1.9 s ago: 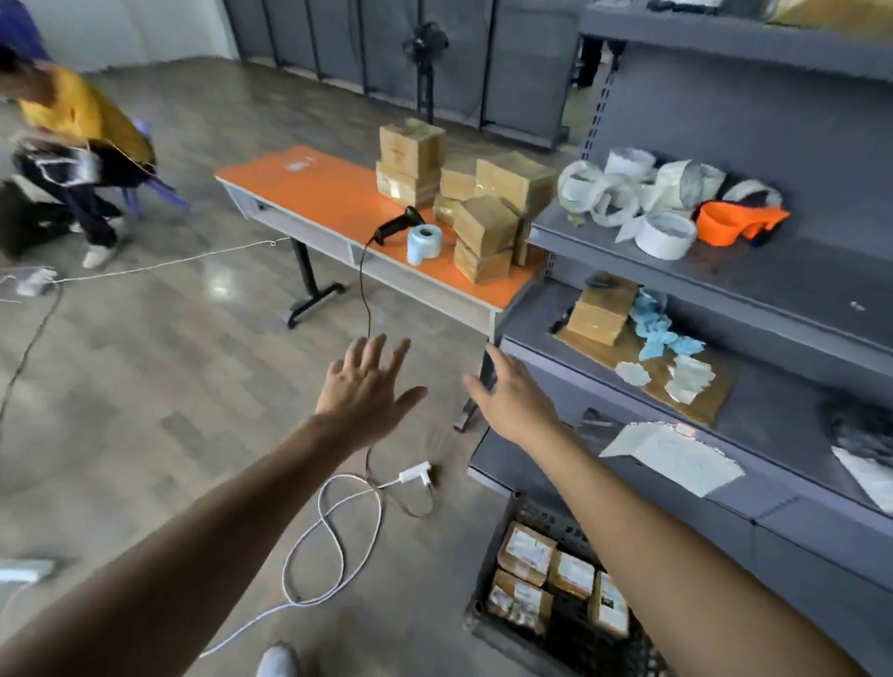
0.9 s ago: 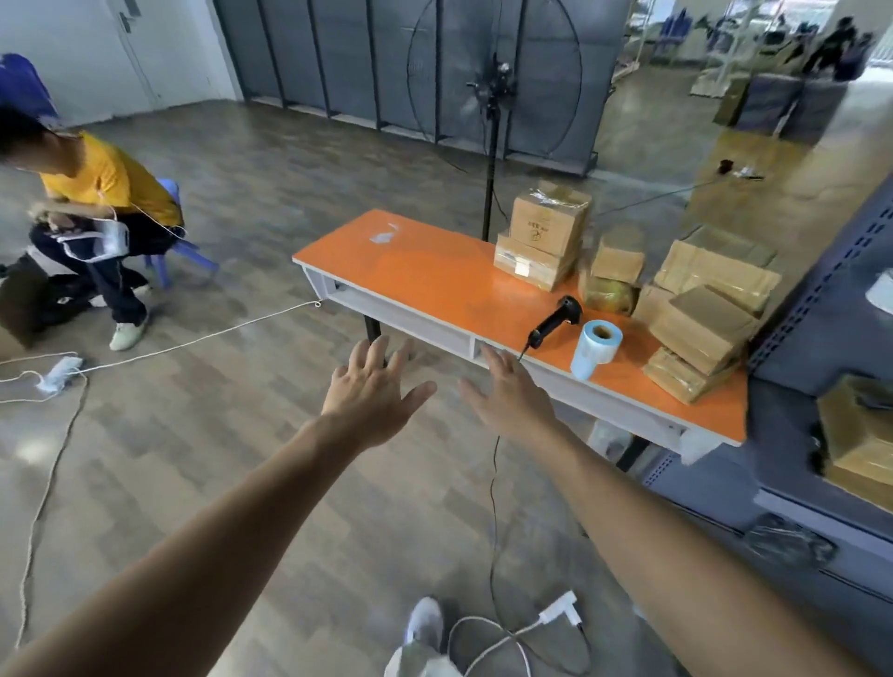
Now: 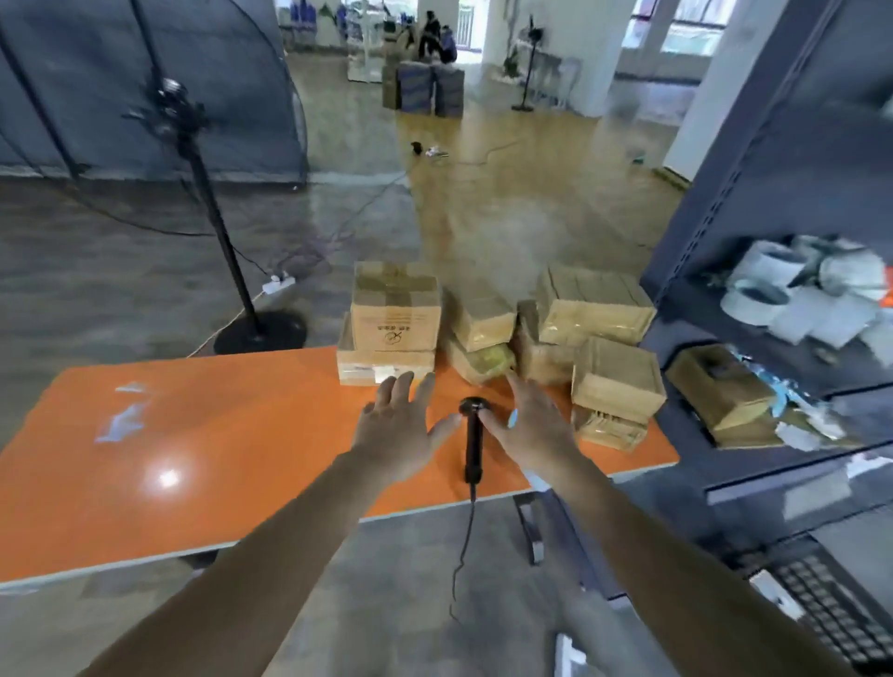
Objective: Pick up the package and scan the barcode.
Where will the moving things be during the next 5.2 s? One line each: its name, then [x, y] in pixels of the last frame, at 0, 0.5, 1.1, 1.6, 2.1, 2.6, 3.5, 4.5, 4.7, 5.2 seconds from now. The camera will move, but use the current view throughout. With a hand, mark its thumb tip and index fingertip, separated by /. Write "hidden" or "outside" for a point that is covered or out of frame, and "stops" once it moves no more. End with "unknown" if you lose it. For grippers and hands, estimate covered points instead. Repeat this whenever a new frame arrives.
flat cardboard package with red-marked shipping label: [618, 380] [618, 380] [617, 373] [607, 355] [558, 361] [491, 357] [407, 414] [410, 406] stops
black barcode scanner: [474, 436] [474, 436] [474, 436] [474, 436] [474, 436] [474, 436] [473, 427] [446, 385] stops
left hand: [454, 411]/[430, 367] [555, 381]/[539, 349] [603, 392]/[594, 353] [596, 377]/[587, 316] [551, 329]/[528, 347] [466, 340]/[468, 362] [396, 409]/[389, 425] [400, 399]/[391, 409] [401, 398]/[390, 407] [400, 399]/[386, 397]
right hand: [481, 408]/[508, 370] [585, 391]/[618, 368] [628, 390]/[656, 369] [630, 336]/[646, 335] [587, 318]/[582, 325] [526, 348]/[524, 357] [463, 431]/[486, 427] [438, 390]/[450, 401] [437, 389]/[445, 404] [439, 394]/[444, 407]

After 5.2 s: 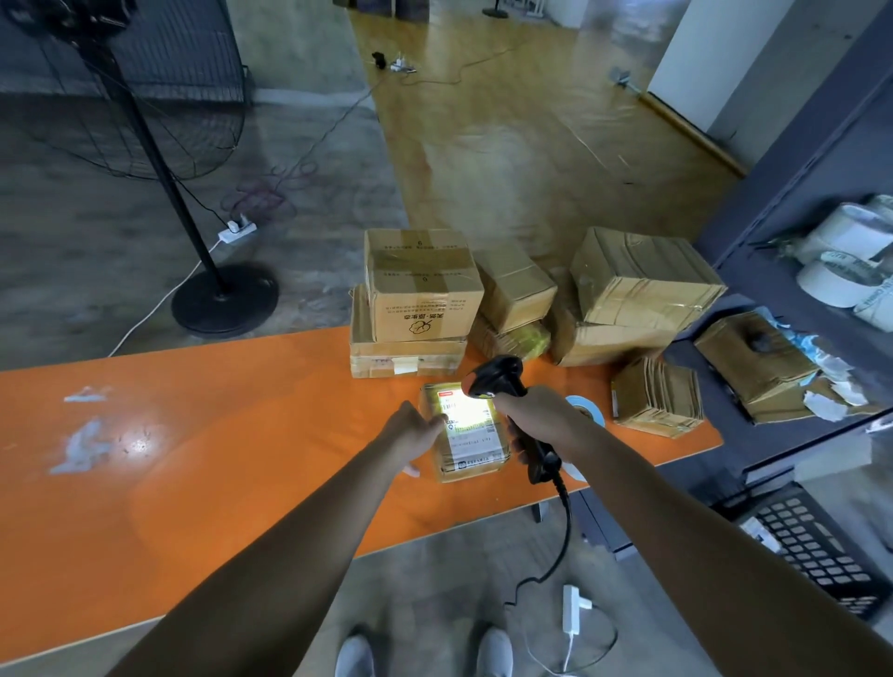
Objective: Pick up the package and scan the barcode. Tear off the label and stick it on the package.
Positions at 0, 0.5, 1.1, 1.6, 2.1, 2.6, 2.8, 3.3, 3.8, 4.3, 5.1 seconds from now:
black barcode scanner: [518, 410] [551, 415] [533, 425] [541, 442] stops
blue label roll: [585, 416] [585, 416] [585, 416] [580, 415] [579, 418] [589, 379] [590, 377] [585, 377] [578, 384] [579, 394] [606, 406]
small white label: hidden hidden hidden hidden hidden hidden [584, 361] [578, 366] [578, 374] [582, 366] [594, 377]
left hand: [445, 410]/[422, 403] [474, 400]/[437, 381] [522, 409]/[493, 373] [561, 413]/[532, 377] [554, 426]/[545, 370] [590, 387]/[554, 337] [586, 396]/[569, 336] [575, 400]/[572, 343] [570, 401]/[559, 344] [563, 369]/[564, 366] [570, 376]/[569, 375]
right hand: [499, 409]/[508, 426] [534, 417]/[538, 422] [531, 427]/[534, 420] [555, 420]/[571, 407] [582, 419]/[587, 383] [597, 403]/[606, 344] [607, 375]/[606, 346] [605, 366]/[601, 357] [605, 361]/[600, 366] [604, 365]/[600, 368] [607, 406]/[640, 361]

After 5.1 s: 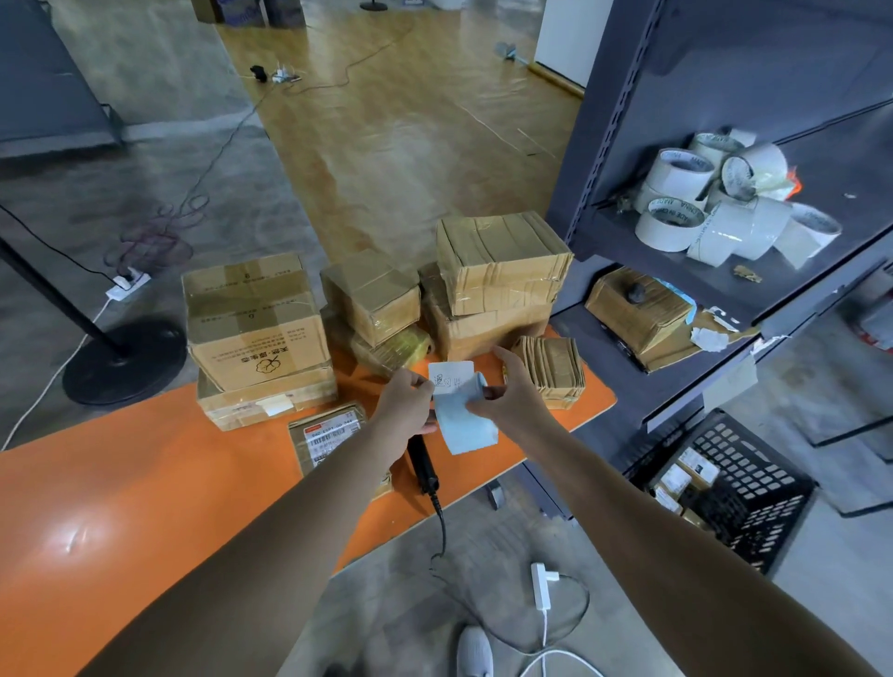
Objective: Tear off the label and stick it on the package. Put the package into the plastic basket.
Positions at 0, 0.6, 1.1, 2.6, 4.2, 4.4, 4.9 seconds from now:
flat cardboard package with red-marked shipping label: [335, 447] [335, 447] [335, 447] [335, 447] [551, 542] [727, 654] outside
blue label roll: [462, 406] [473, 418] [469, 422] [482, 418] stops
small white label: [451, 377] [431, 395] [412, 405] [339, 487] [538, 542] [696, 642] outside
left hand: [426, 383]/[426, 381] [420, 402]/[419, 405] [399, 424]/[403, 419] [322, 492]/[318, 515] [464, 516]/[444, 490] [593, 592]/[564, 536] outside
right hand: [467, 405]/[495, 349] [476, 428]/[482, 400] [458, 401]/[463, 398] [354, 463]/[359, 464] [586, 526]/[611, 524] [771, 646]/[793, 650] outside

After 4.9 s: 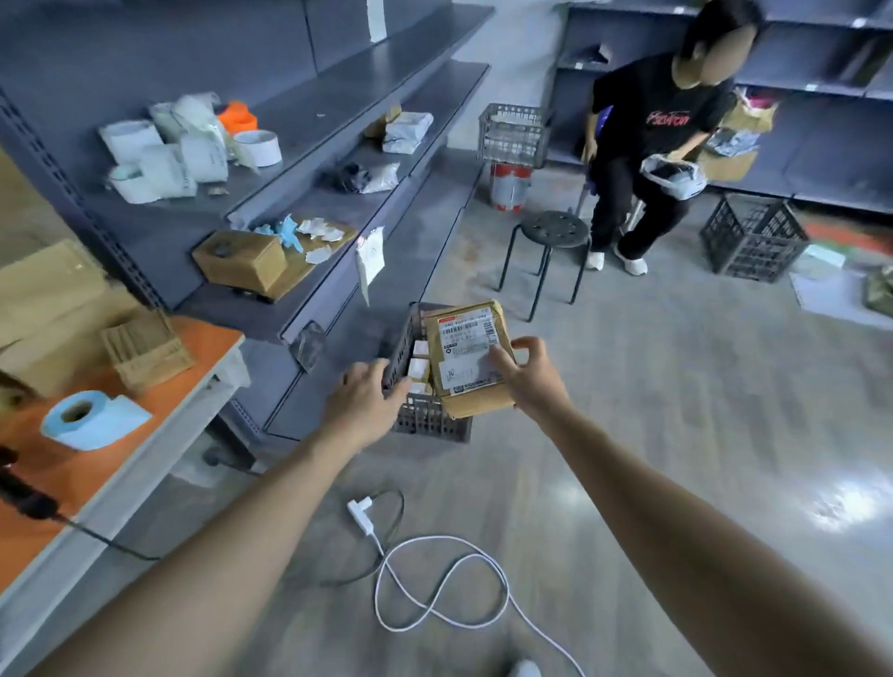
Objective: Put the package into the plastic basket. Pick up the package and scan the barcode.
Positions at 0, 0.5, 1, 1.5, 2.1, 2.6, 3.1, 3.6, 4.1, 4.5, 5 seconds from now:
flat cardboard package with red-marked shipping label: [472, 359] [515, 304] [462, 270] [462, 291] [461, 348] [458, 363] [465, 342] [465, 342] hidden hidden hidden
small white label: [466, 373] [512, 315] [470, 279] [473, 291] [468, 343] [462, 357] hidden hidden hidden hidden hidden
left hand: [404, 376]/[385, 362] [464, 317]/[442, 317] [429, 279]/[413, 287] [438, 301]/[425, 312] [446, 349]/[435, 357] [447, 363]/[437, 371] [444, 303]/[422, 314] [464, 234]/[435, 246] [472, 358]/[430, 390] [412, 521]/[340, 599] outside
right hand: [489, 345]/[508, 349] [529, 290]/[541, 295] [467, 263]/[474, 258] [465, 284]/[455, 280] [459, 344]/[448, 347] [451, 360]/[443, 361] [444, 295]/[428, 293] [452, 218]/[418, 214] [436, 321]/[383, 309] [361, 439]/[291, 419] outside

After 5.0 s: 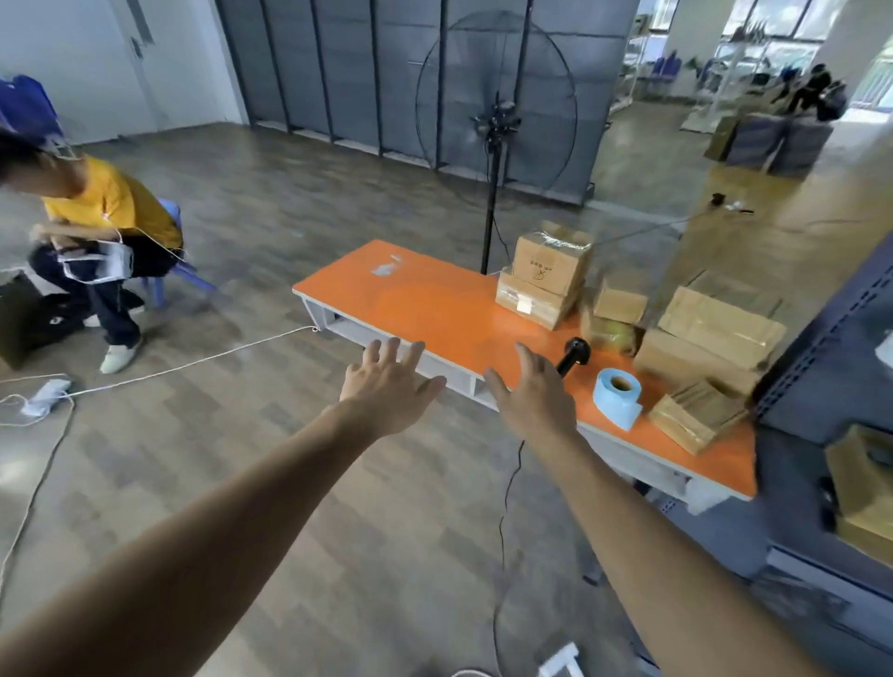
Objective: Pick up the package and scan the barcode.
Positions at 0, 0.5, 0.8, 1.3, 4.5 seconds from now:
small creased cardboard package: [698, 415] [698, 415] [698, 415] [698, 415] [523, 332]
black barcode scanner: [572, 356] [572, 356] [572, 356] [572, 356] [549, 284]
left hand: [442, 375]/[421, 338] [489, 287]/[482, 266] [542, 284]/[545, 269] [637, 337]/[643, 324] [510, 315]/[516, 306]
right hand: [490, 367]/[517, 342] [528, 299]/[558, 290] [576, 305]/[611, 304] [660, 363]/[710, 372] [545, 294]/[546, 297]

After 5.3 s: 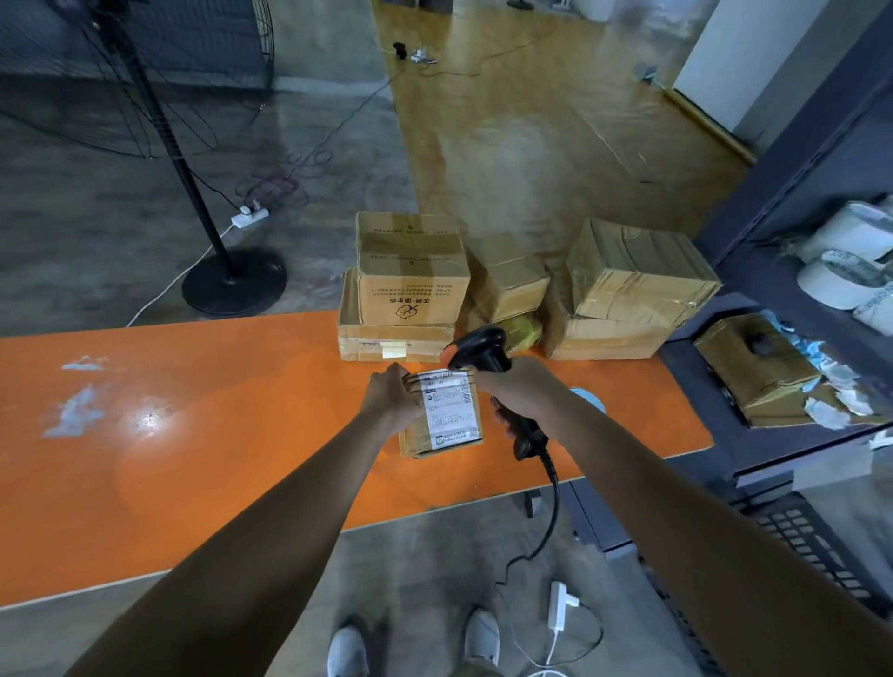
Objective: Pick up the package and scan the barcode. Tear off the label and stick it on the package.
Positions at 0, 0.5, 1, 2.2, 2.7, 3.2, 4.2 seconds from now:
small creased cardboard package: [442, 412] [458, 418] [472, 418] [493, 416] stops
black barcode scanner: [502, 385] [526, 408] [527, 417] [541, 431] stops
blue label roll: [587, 403] [587, 403] [587, 403] [579, 409] [592, 370] [595, 366] [588, 380]
left hand: [420, 407]/[409, 384] [429, 420]/[416, 391] [441, 419]/[423, 380] [557, 394]/[541, 367] [588, 379]/[564, 334] [590, 381]/[584, 331] [577, 355]/[576, 349]
right hand: [480, 388]/[488, 397] [512, 414]/[519, 420] [512, 422]/[522, 424] [586, 415]/[586, 374] [603, 391]/[612, 342] [623, 353]/[615, 341] [622, 341]/[619, 346]

